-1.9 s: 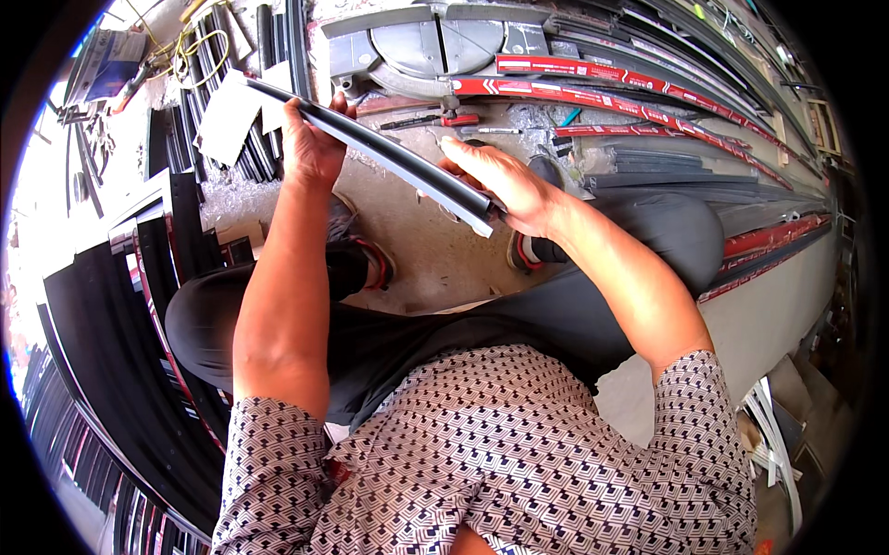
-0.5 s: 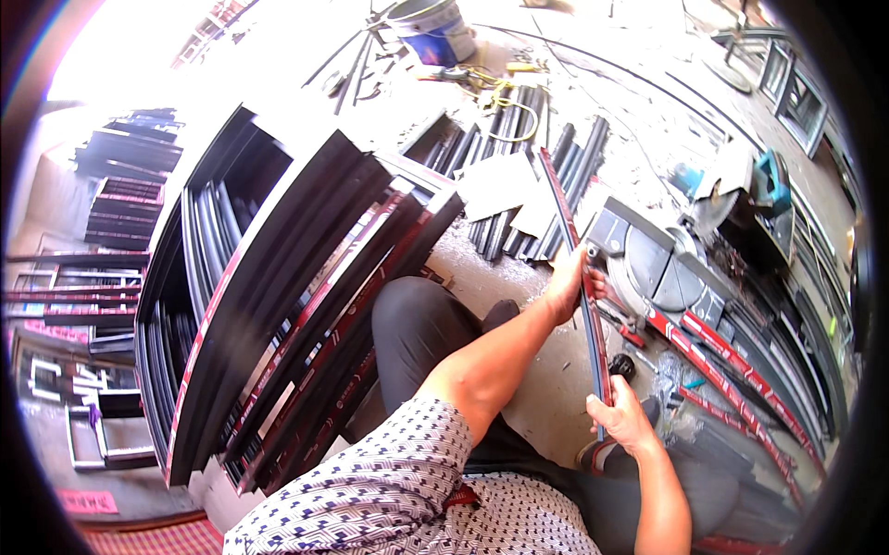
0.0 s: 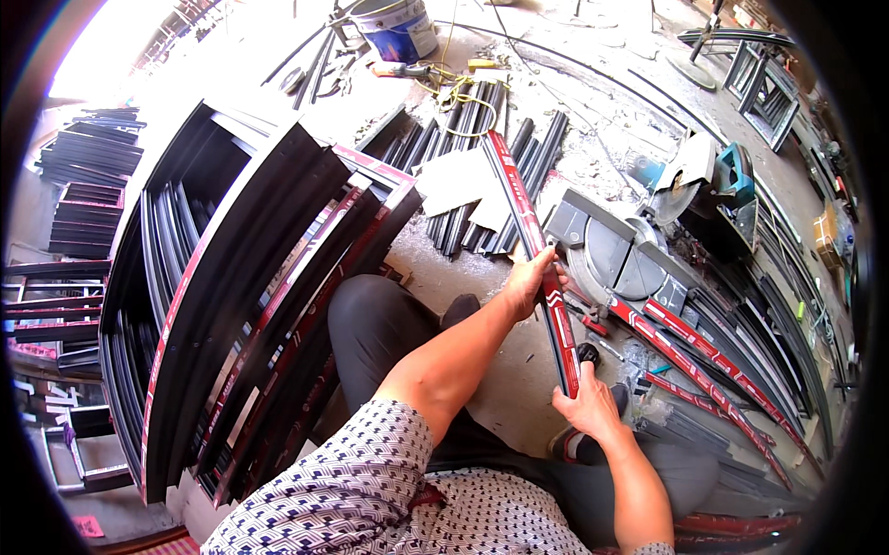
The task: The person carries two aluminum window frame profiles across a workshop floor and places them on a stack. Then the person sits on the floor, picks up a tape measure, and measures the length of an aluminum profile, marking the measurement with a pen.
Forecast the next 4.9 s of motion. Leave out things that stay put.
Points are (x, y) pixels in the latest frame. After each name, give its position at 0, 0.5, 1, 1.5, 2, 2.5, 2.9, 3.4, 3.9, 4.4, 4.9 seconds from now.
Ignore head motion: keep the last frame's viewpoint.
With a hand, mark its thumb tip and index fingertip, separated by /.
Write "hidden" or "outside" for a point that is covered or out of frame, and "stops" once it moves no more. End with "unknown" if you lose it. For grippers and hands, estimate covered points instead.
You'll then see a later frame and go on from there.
black aluminum profile with red film: (539, 257) (531, 249) (528, 234) (527, 197) (466, 143) (258, 82) (245, 115) (259, 121) (261, 123) (255, 115) (266, 110)
left hand: (552, 247)/(555, 257) (548, 241)/(549, 253) (540, 221)/(544, 236) (543, 192)/(545, 207) (465, 118)/(485, 141) (230, 53)/(246, 58) (220, 99)/(227, 103) (222, 98)/(231, 99) (219, 103)/(232, 105) (219, 99)/(231, 102) (223, 94)/(237, 98)
right hand: (557, 390)/(581, 377) (553, 388)/(578, 374) (551, 379)/(576, 365) (549, 363)/(569, 347) (558, 351)/(576, 319) (563, 354)/(571, 337) (587, 361)/(594, 350) (603, 385)/(607, 386) (598, 386)/(601, 387) (599, 389)/(607, 388) (599, 393)/(605, 388)

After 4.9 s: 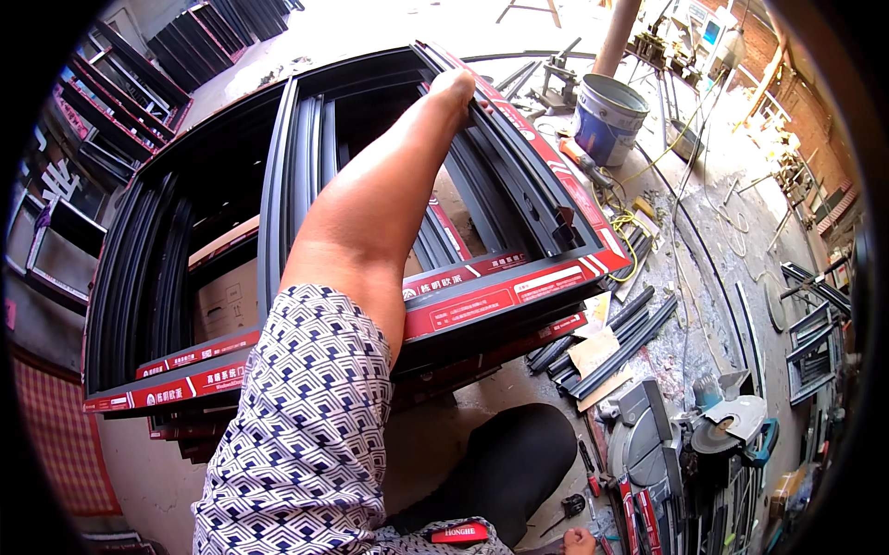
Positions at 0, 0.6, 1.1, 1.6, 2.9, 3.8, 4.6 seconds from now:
black aluminum profile with red film: (489, 132) (474, 134) (474, 133) (475, 134) (474, 132) (419, 88) (529, 92)
left hand: (463, 77)/(468, 91) (454, 79)/(459, 94) (456, 78)/(462, 89) (455, 76)/(460, 88) (454, 74)/(458, 88) (437, 48)/(438, 56) (593, 35)/(584, 41)

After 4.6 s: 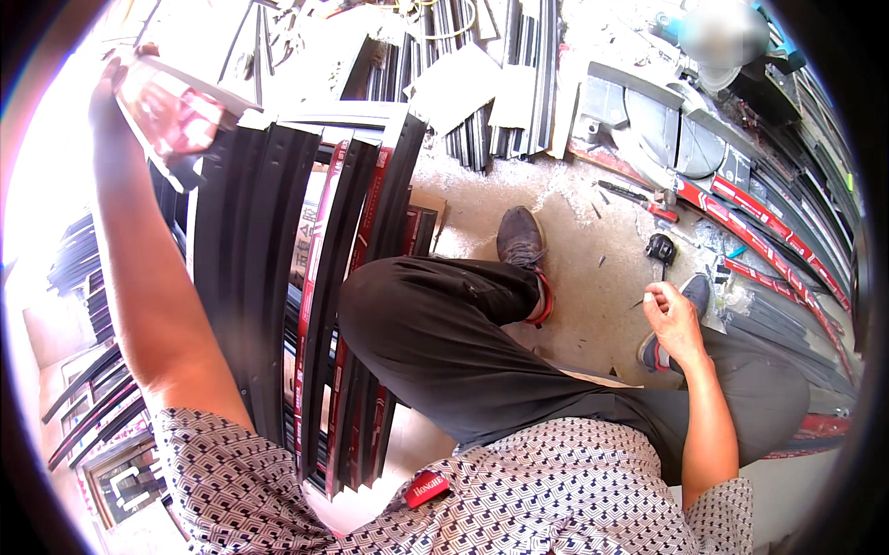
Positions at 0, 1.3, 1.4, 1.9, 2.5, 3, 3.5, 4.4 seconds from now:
black aluminum profile with red film: (164, 108) (580, 165) (581, 156) (601, 153) (603, 163) (575, 156) (561, 142) (570, 134)
left hand: (117, 65)/(133, 56) (560, 115)/(567, 134) (562, 116)/(572, 134) (607, 162)/(611, 173) (616, 202)/(611, 204) (586, 178)/(579, 179) (573, 146)/(570, 149) (572, 119)/(579, 128)
right hand: (648, 298)/(650, 291) (626, 306)/(613, 318) (625, 307)/(613, 319) (621, 300)/(625, 309) (625, 289)/(626, 295) (627, 294)/(629, 294) stops

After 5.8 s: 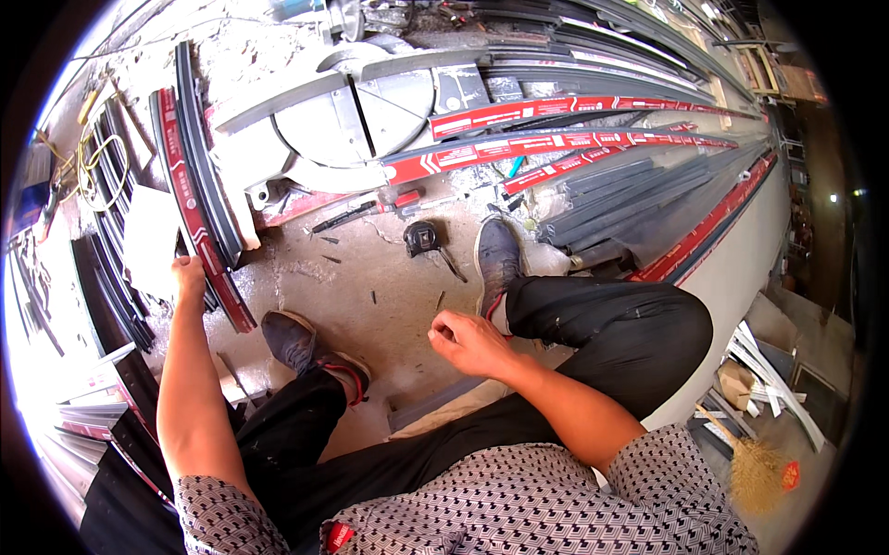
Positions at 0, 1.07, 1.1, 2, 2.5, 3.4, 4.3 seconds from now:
black tape measure with green blade: (422, 237) (422, 237) (422, 237) (428, 238) (414, 242) (343, 342) outside
left hand: (206, 246)/(204, 253) outside/(668, 531) outside/(671, 554) (413, 434)/(390, 402) (404, 399)/(376, 380) (361, 404)/(296, 368) outside
right hand: (438, 336)/(445, 333) (400, 344)/(404, 335) (402, 343)/(407, 333) (439, 260)/(432, 219) (414, 260)/(409, 222) (336, 355)/(293, 311) outside/(204, 517)

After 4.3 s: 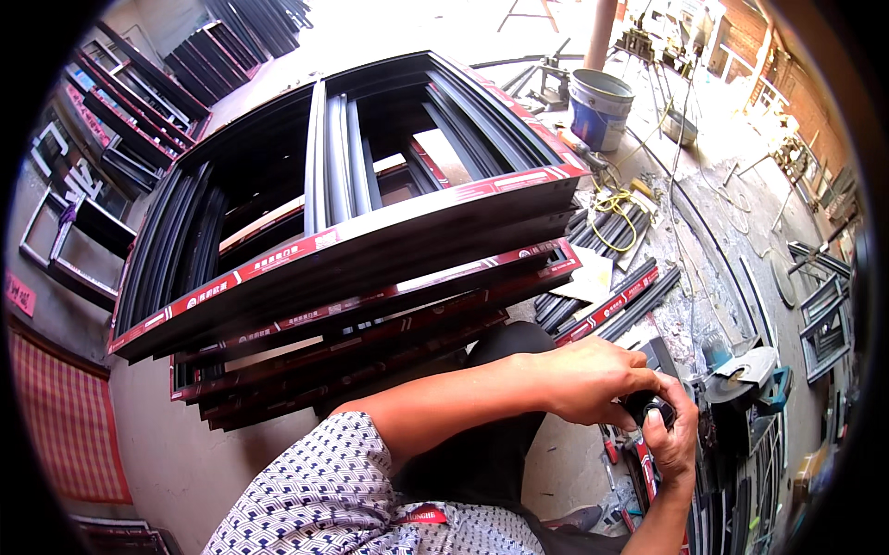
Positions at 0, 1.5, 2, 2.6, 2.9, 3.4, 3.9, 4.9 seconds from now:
black tape measure with green blade: (650, 409) (685, 260) (675, 197) (636, 160) (595, 148) (598, 149) (599, 152) (587, 153)
left hand: (620, 428)/(659, 384) (354, 209)/(361, 200) (298, 188)/(291, 170) (305, 198)/(309, 192) (304, 209)/(312, 200) (305, 222)/(310, 217) (296, 223)/(298, 219) (291, 225)/(284, 225)
right hand: (649, 412)/(646, 378) (680, 259)/(679, 252) (654, 189)/(651, 180) (613, 159)/(608, 148) (602, 154)/(598, 144) (589, 150)/(584, 140) (582, 151)/(578, 141) (572, 149)/(574, 150)

